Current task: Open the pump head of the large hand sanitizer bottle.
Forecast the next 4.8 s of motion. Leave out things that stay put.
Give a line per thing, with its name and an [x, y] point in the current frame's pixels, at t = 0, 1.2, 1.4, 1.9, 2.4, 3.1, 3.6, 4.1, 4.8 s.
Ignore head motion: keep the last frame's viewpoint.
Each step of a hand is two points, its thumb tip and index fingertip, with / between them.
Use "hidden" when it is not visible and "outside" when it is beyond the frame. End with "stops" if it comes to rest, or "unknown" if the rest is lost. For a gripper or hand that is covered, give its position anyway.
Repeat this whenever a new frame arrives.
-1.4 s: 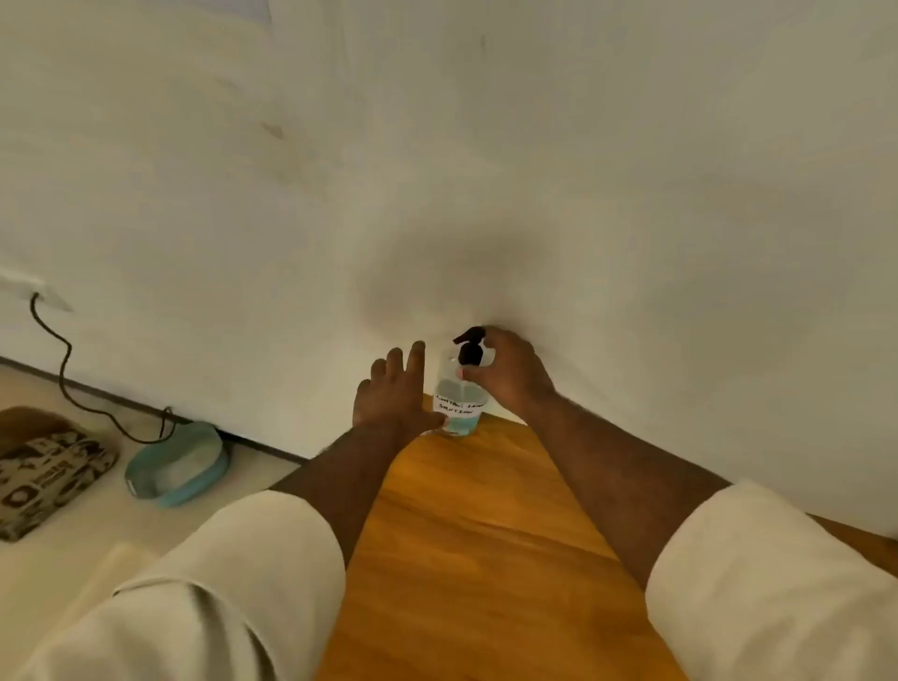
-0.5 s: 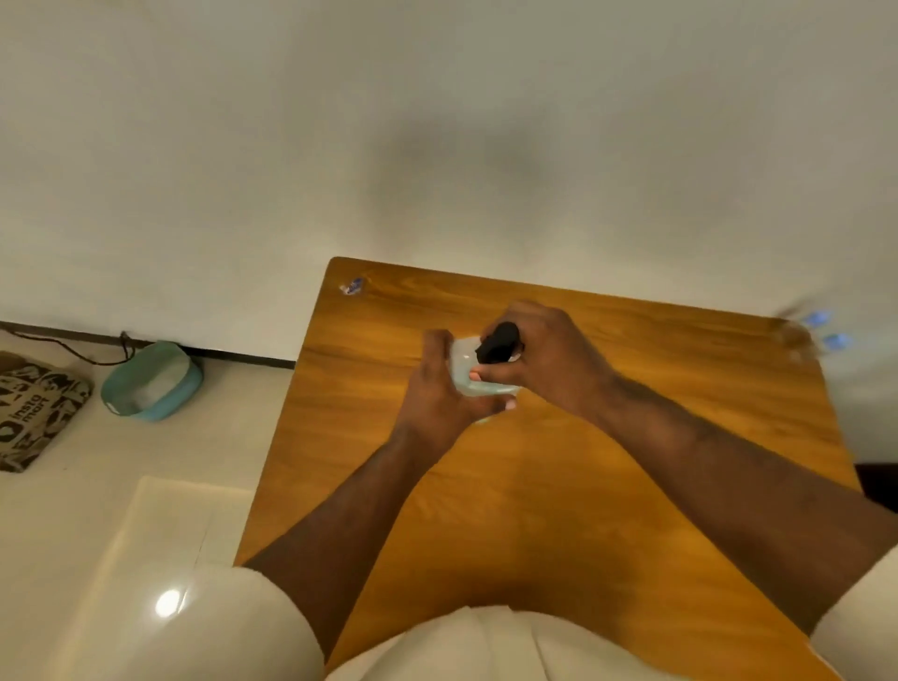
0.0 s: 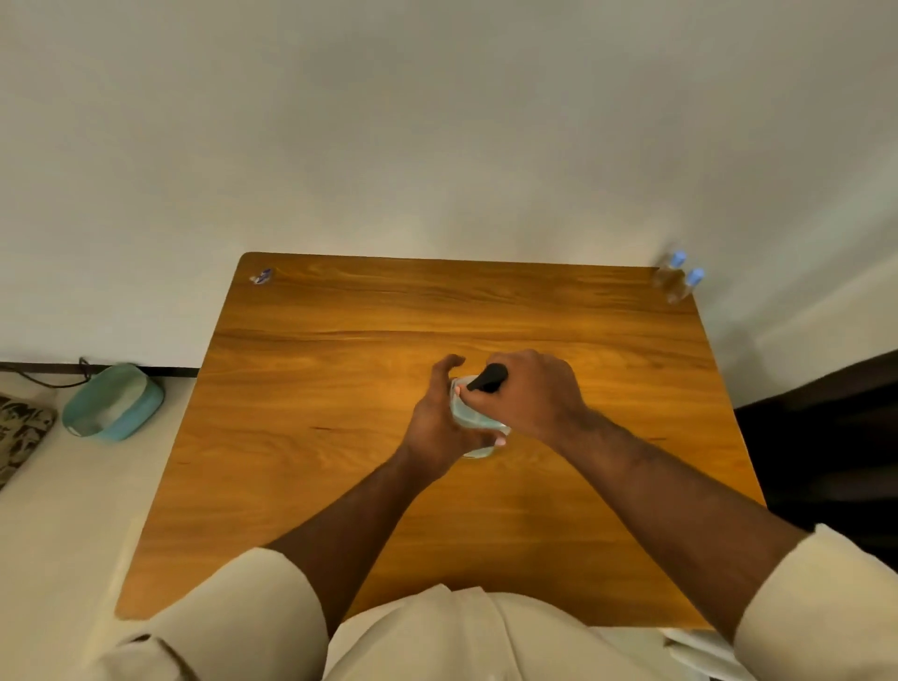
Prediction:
black pump head with tube: [488, 378] [489, 388] [488, 389] [490, 385] [487, 380] [488, 387] [489, 379] [489, 370] [508, 346]
left hand: [503, 445]/[465, 363] [494, 444]/[480, 383] [495, 443]/[479, 383] [498, 445]/[477, 383] stops
right hand: [461, 383]/[492, 388] [476, 416]/[481, 386] [468, 411]/[492, 386] [472, 406]/[493, 366] [478, 406]/[504, 337] [463, 417]/[488, 350] [466, 401]/[495, 343] [469, 381]/[479, 358] [499, 338]/[495, 323]

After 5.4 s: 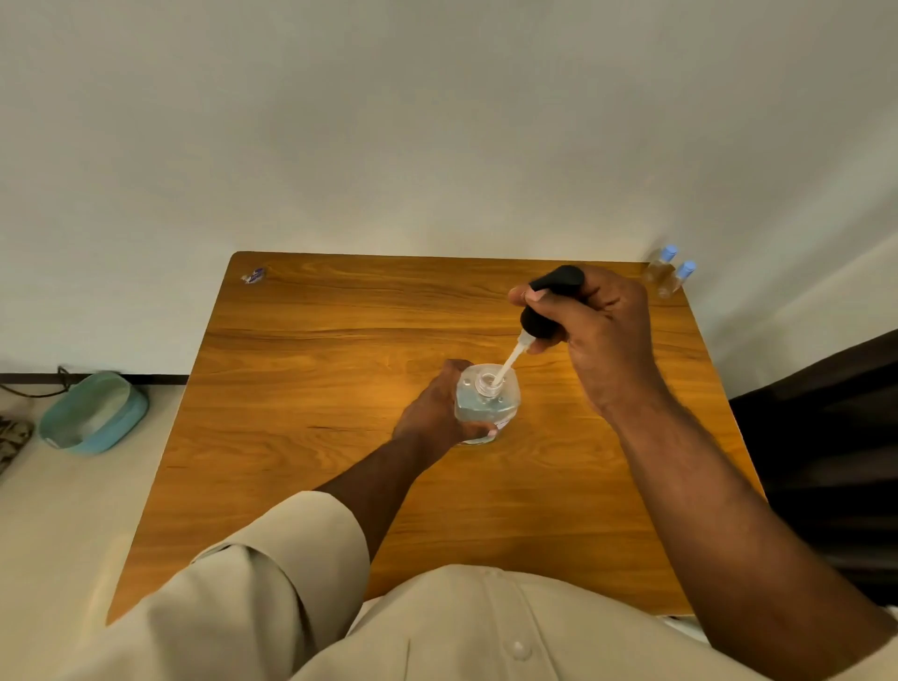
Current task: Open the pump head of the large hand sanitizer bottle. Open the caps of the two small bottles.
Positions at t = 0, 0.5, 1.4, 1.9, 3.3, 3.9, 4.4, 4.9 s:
black pump head with tube: [542, 315] [559, 312] [394, 318] [349, 422] stops
small clear bottle: [671, 285] [671, 285] [671, 285] [671, 285] [671, 285] [672, 285] [688, 329] [696, 378]
small blue cap: [685, 270] [685, 270] [685, 270] [685, 270] [685, 270] [687, 268] [724, 304] [762, 344]
left hand: [499, 434]/[476, 370] [498, 435]/[475, 370] [388, 430]/[349, 370] [313, 485]/[283, 413] [701, 320]/[674, 269] [641, 330]/[614, 291] [705, 347]/[676, 304] [739, 388]/[725, 376]
right hand: [532, 287]/[520, 281] [552, 286]/[534, 284] [370, 328]/[357, 309] [344, 425]/[340, 431] [759, 290]/[732, 265] [684, 278]/[673, 262] [701, 309]/[704, 305] [738, 388]/[707, 368]

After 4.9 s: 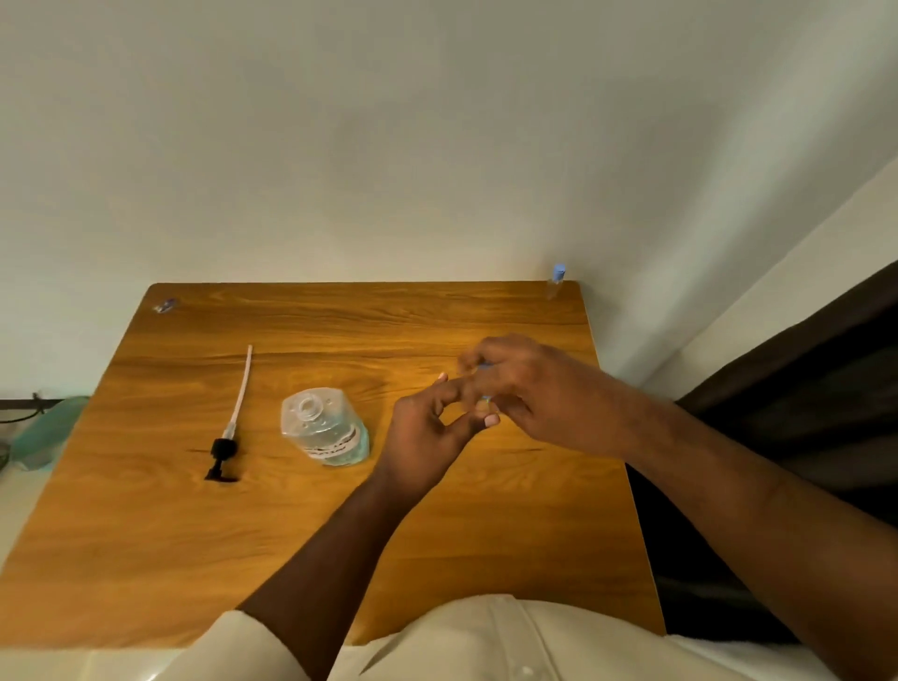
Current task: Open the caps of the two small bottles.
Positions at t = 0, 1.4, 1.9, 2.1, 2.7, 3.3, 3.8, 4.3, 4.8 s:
small clear bottle: [477, 400] [441, 373] [442, 383] [443, 382] hidden hidden hidden [442, 379] [442, 379]
small blue cap: [484, 368] [477, 357] [474, 383] stops
small clear bottle: [553, 288] [553, 288] [553, 288] [553, 288] [553, 288] [553, 288] [553, 289] [538, 344] [470, 407]
small blue cap: [558, 272] [558, 272] [558, 272] [558, 272] [558, 272] [558, 272] [558, 270] [551, 324] [473, 387]
left hand: [498, 410]/[493, 399] [454, 385]/[449, 359] [448, 388]/[447, 371] [449, 387]/[447, 372] [469, 379]/[450, 334] [557, 320]/[541, 284] [545, 335]/[535, 308] [554, 350]/[544, 318] [484, 412]/[471, 381]
right hand: [486, 410]/[448, 391] [472, 371]/[466, 343] [474, 391]/[468, 374] [473, 395]/[467, 378] [510, 401]/[506, 371] [578, 292]/[570, 267] [558, 288]/[546, 280] [528, 336]/[549, 324] [475, 425]/[440, 357]

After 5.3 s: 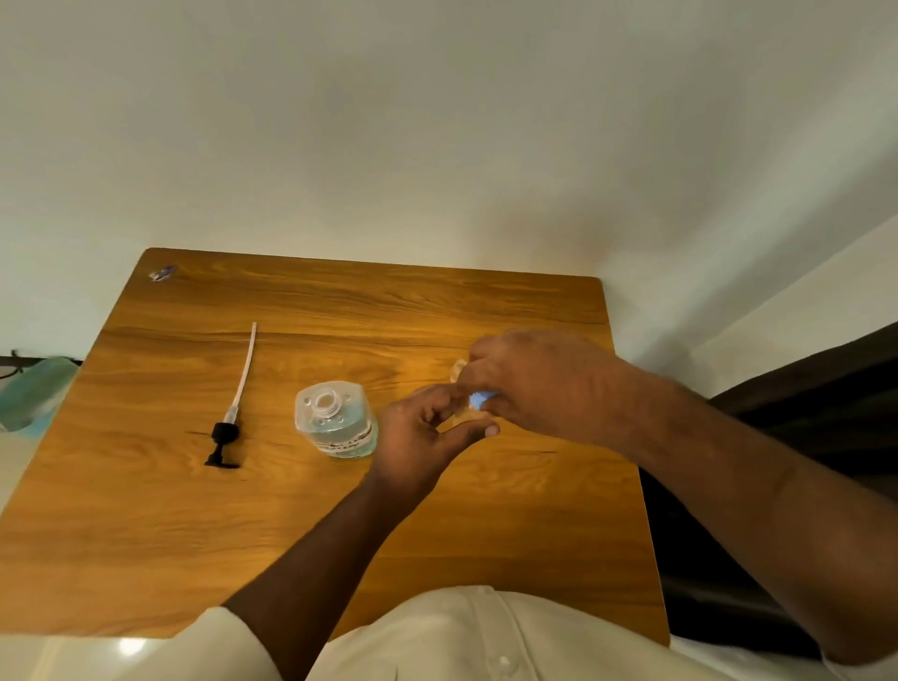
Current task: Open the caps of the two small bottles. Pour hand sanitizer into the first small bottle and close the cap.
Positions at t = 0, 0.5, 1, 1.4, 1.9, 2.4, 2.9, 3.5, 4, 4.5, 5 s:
large clear sanitizer bottle: [337, 418] [337, 418] [337, 418] [337, 418] [337, 418] [332, 416] [316, 416] [261, 316] [263, 276] [262, 252] [263, 231]
small clear bottle: [469, 414] [464, 406] [450, 416] [444, 414] [315, 459] [268, 442] [269, 440] [186, 412] [149, 411] [146, 400] [128, 391]
small blue cap: [480, 400] [510, 380] [490, 416] stops
left hand: [491, 425]/[484, 415] [481, 417]/[475, 387] [455, 425]/[457, 402] [458, 425]/[450, 395] [336, 472]/[308, 444] [267, 467]/[259, 424] [267, 466]/[263, 420] [179, 457]/[156, 366] [156, 452]/[97, 353] [157, 441]/[88, 347] [164, 422]/[39, 367]
right hand: [472, 400]/[452, 383] [507, 394]/[497, 367] [489, 427]/[484, 411] [492, 443]/[499, 404] [339, 452]/[350, 374] [304, 454]/[317, 386] [277, 457]/[301, 385] [256, 364]/[196, 275] [264, 333]/[171, 256] [273, 314]/[163, 244] [274, 294]/[164, 227]

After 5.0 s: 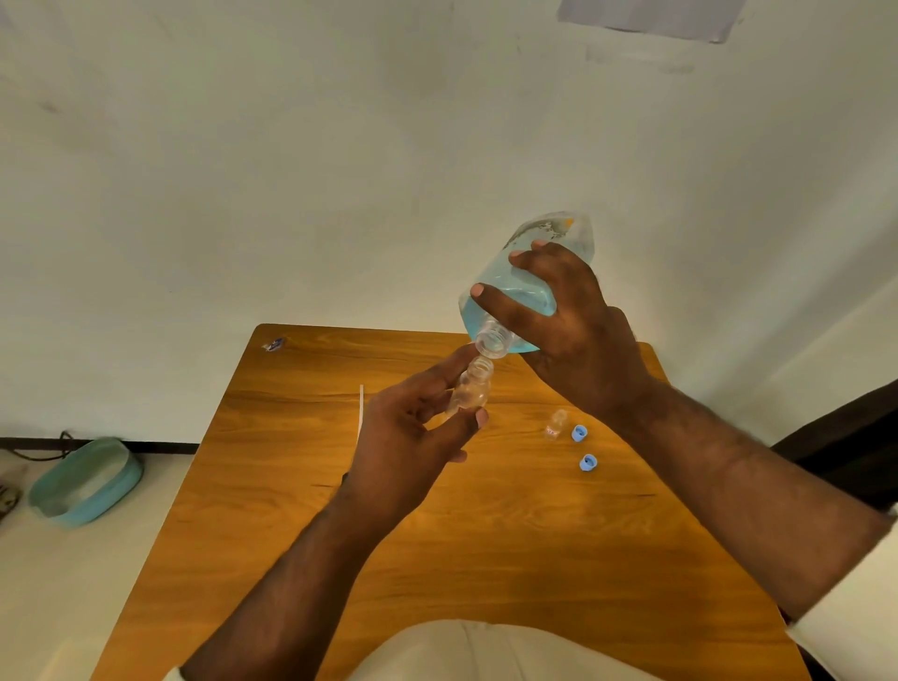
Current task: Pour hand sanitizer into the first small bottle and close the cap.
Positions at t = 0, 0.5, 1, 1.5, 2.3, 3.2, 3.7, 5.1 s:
small clear bottle: [471, 386] [474, 388] [472, 388] [474, 390] [469, 394] [459, 392] [457, 384] [453, 390]
left hand: [494, 409]/[489, 351] [500, 412]/[499, 371] [495, 412]/[484, 345] [491, 416]/[474, 342] [486, 420]/[472, 348] [475, 414]/[462, 344] [474, 407]/[458, 340] [472, 406]/[455, 340]
right hand: [516, 330]/[489, 278] [522, 328]/[493, 277] [520, 325]/[486, 278] [521, 327]/[488, 280] [518, 331]/[486, 285] [508, 325]/[473, 282] stops

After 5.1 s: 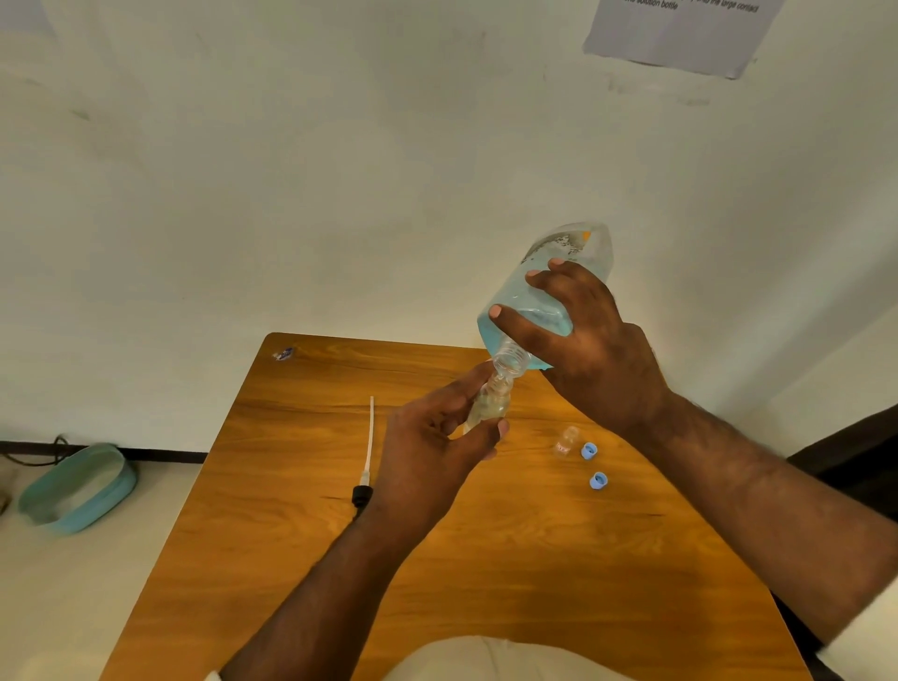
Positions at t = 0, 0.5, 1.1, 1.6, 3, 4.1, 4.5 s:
large clear sanitizer bottle: [544, 298] [542, 297] [548, 300] [526, 363] [503, 449] stops
small clear bottle: [488, 404] [486, 406] [491, 406] [491, 407] [602, 456] [685, 448] [688, 445]
small blue cap: [598, 480] [598, 480] [598, 480] hidden [598, 498] [741, 419] [764, 429]
left hand: [506, 421]/[492, 355] [505, 421]/[494, 355] [510, 421]/[498, 355] [505, 429]/[492, 370] [617, 471]/[596, 442] [700, 458]/[682, 418] [707, 453]/[691, 420]
right hand: [536, 344]/[503, 297] [535, 345]/[503, 298] [541, 346]/[508, 299] [509, 394]/[518, 323] [605, 495]/[595, 496] [710, 437]/[722, 420] [729, 439]/[729, 402]

